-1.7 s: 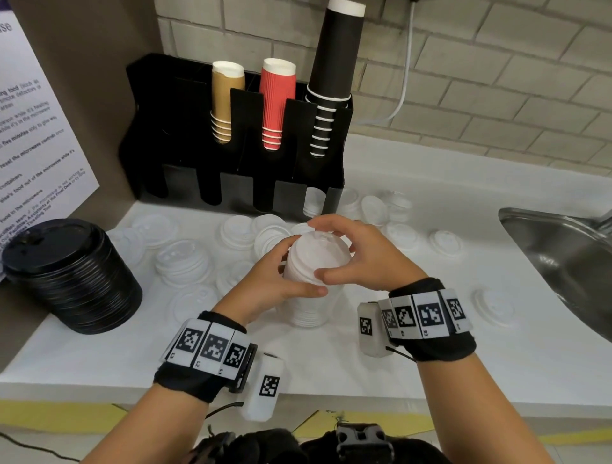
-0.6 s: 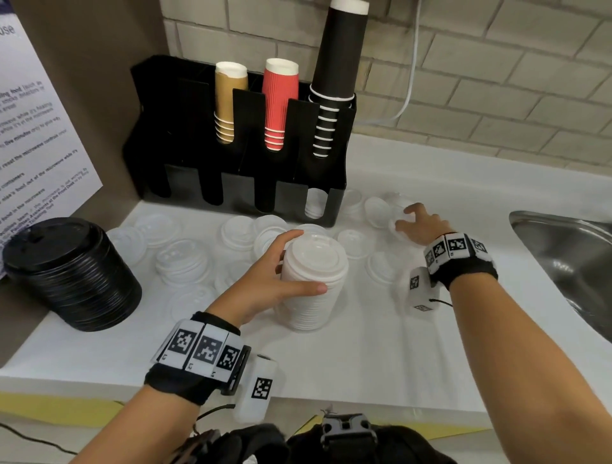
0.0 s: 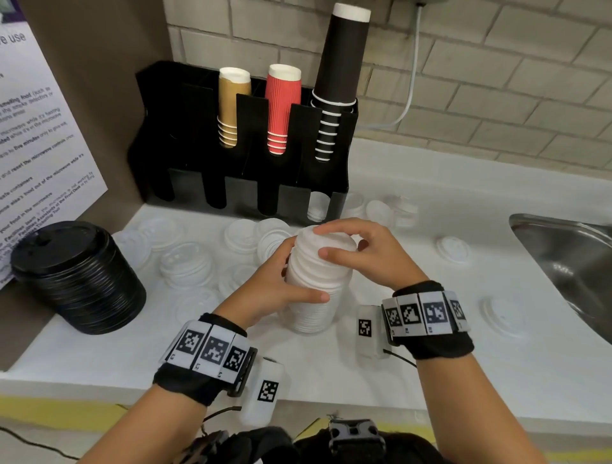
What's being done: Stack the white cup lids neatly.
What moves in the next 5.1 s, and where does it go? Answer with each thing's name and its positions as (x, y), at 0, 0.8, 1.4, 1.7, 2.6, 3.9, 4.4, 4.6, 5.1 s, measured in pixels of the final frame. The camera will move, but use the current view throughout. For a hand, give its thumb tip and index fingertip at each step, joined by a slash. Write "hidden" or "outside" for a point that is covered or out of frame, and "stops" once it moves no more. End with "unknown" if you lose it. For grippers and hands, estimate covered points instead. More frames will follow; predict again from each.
white cup lid: (404, 209) (404, 209) (404, 209) (392, 211) (395, 230) (318, 254) hidden hidden hidden
white cup lid: (379, 213) (379, 213) (365, 216) (364, 233) stops
left hand: (327, 295)/(314, 237) (327, 301)/(310, 231) (325, 284)/(319, 233) (320, 285)/(318, 236) (319, 289)/(314, 235) (325, 294)/(313, 241) (325, 284)/(320, 232) (322, 281)/(320, 232) (330, 280)/(324, 232)
right hand: (319, 250)/(315, 230) (316, 284)/(306, 247) (378, 229)/(376, 219) (392, 223)/(398, 212) (390, 247)/(388, 220) (327, 277)/(303, 238) (368, 209)/(363, 205) (366, 217)/(367, 206) (369, 221)/(379, 221)

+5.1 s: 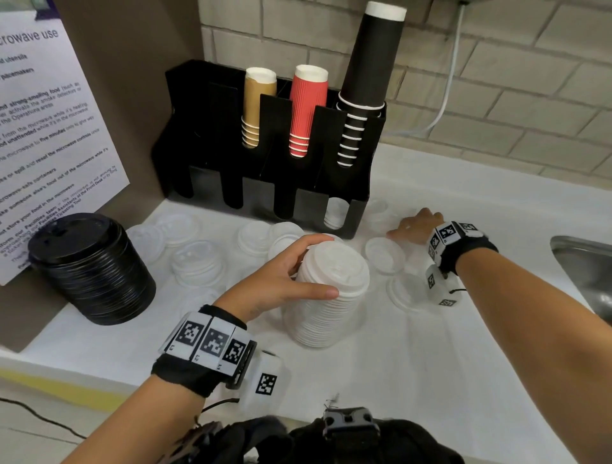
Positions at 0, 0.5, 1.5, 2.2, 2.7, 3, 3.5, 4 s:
white cup lid: hidden hidden (411, 224) (337, 259) (335, 261) (332, 264) hidden hidden
left hand: (338, 294)/(337, 242) (335, 288)/(334, 240) (339, 297)/(333, 238) (344, 303)/(334, 242) (344, 309)/(334, 244) (325, 270)/(331, 239) (318, 257)/(326, 259) (308, 262)/(323, 278)
right hand: (389, 232)/(401, 233) (393, 228)/(406, 228) (404, 230)/(410, 208) (341, 270)/(337, 248) (320, 286)/(325, 259) (315, 293)/(340, 259) (368, 262)/(351, 272) (347, 271)/(330, 285)

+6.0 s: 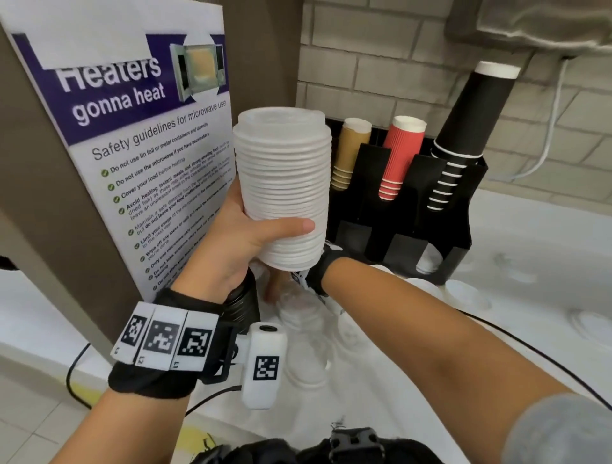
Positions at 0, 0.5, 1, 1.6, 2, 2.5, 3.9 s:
tall stack of white cup lids: (284, 187) (287, 189) (290, 185) (285, 177) (286, 177) (300, 177) (266, 259)
left hand: (313, 231)/(285, 173) (315, 231)/(286, 178) (324, 225)/(284, 172) (316, 217)/(278, 165) (320, 218)/(288, 169) (338, 215)/(295, 167) (285, 219)/(264, 232)

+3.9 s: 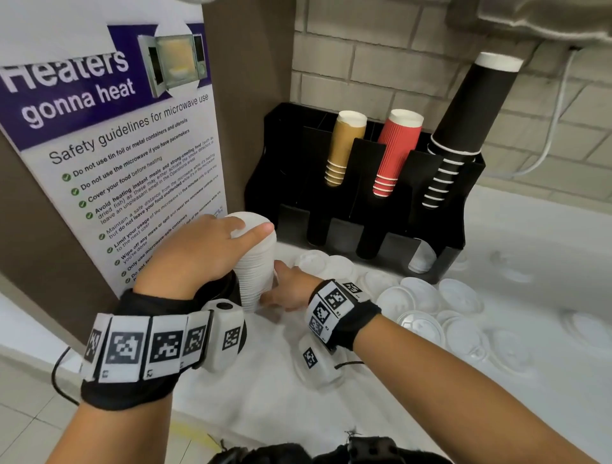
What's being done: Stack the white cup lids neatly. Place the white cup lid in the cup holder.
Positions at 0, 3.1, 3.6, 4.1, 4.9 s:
tall stack of white cup lids: (252, 258) (239, 251) stops
short stack of small white lids: (422, 256) hidden (443, 206) (372, 276) (377, 280)
left hand: (269, 220)/(251, 230) (338, 257)/(346, 256) (351, 244)/(360, 239) (345, 240)/(355, 230) (355, 262)/(355, 240)

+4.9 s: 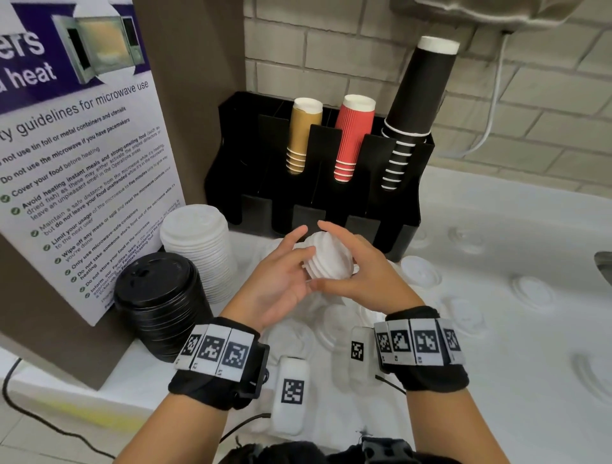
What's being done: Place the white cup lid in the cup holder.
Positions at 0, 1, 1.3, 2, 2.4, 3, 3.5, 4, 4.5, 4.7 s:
short stack of small white lids: (328, 256) (257, 241) (256, 241) (278, 248) (267, 246) (258, 241) (283, 249) (259, 239) (254, 242) (262, 247)
white cup lid: hidden (283, 287) (285, 287) (290, 247) hidden hidden hidden hidden hidden hidden
white cup lid: (293, 295) (293, 295) (293, 295) (293, 295) (293, 295) (293, 295) (293, 295) (293, 295) (275, 317) (311, 254)
left hand: (314, 245)/(315, 224) (264, 223)/(265, 210) (263, 227)/(263, 212) (268, 214)/(292, 212) (272, 221)/(274, 210) (265, 221)/(262, 209) (284, 225)/(291, 217) (273, 220)/(261, 205) (258, 223)/(257, 207) (267, 229)/(267, 211)
right hand: (309, 283)/(319, 221) (273, 315)/(282, 262) (280, 316)/(280, 261) (276, 274)/(270, 214) (284, 228)/(289, 219) (289, 264)/(299, 238) (290, 270)/(293, 221) (281, 335)/(269, 298) (278, 343)/(267, 288) (299, 270)/(308, 228)

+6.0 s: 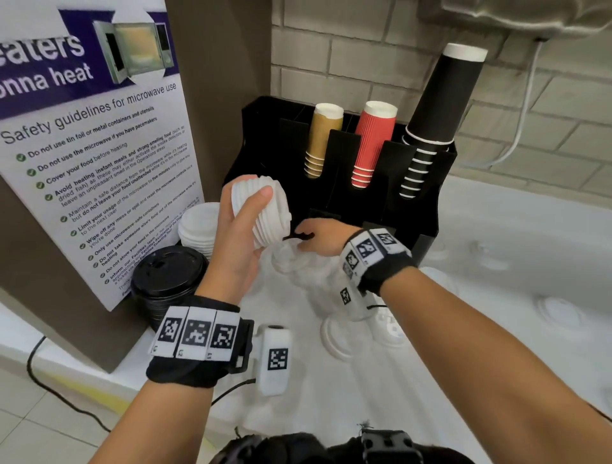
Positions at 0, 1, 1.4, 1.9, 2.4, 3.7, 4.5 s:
short stack of small white lids: (262, 210) (271, 210) (289, 230) (278, 227) (270, 223) (277, 232) (269, 231)
white cup lid: (290, 255) (325, 217) (308, 229) hidden hidden hidden hidden
white cup lid: hidden (311, 263) (311, 263) (311, 263) (305, 264) (296, 230) hidden
white cup lid: hidden hidden hidden hidden hidden (307, 268) (310, 238)
left hand: (267, 193)/(261, 177) (287, 190)/(270, 176) (294, 211)/(293, 192) (285, 213)/(277, 193) (278, 209)/(269, 189) (289, 220)/(275, 199) (283, 217)/(266, 199)
right hand: (298, 245)/(297, 228) (323, 207)/(323, 189) (310, 226)/(309, 202) (317, 207)/(311, 211) (305, 276)/(302, 245) (314, 213)/(314, 191) (305, 250)/(307, 224)

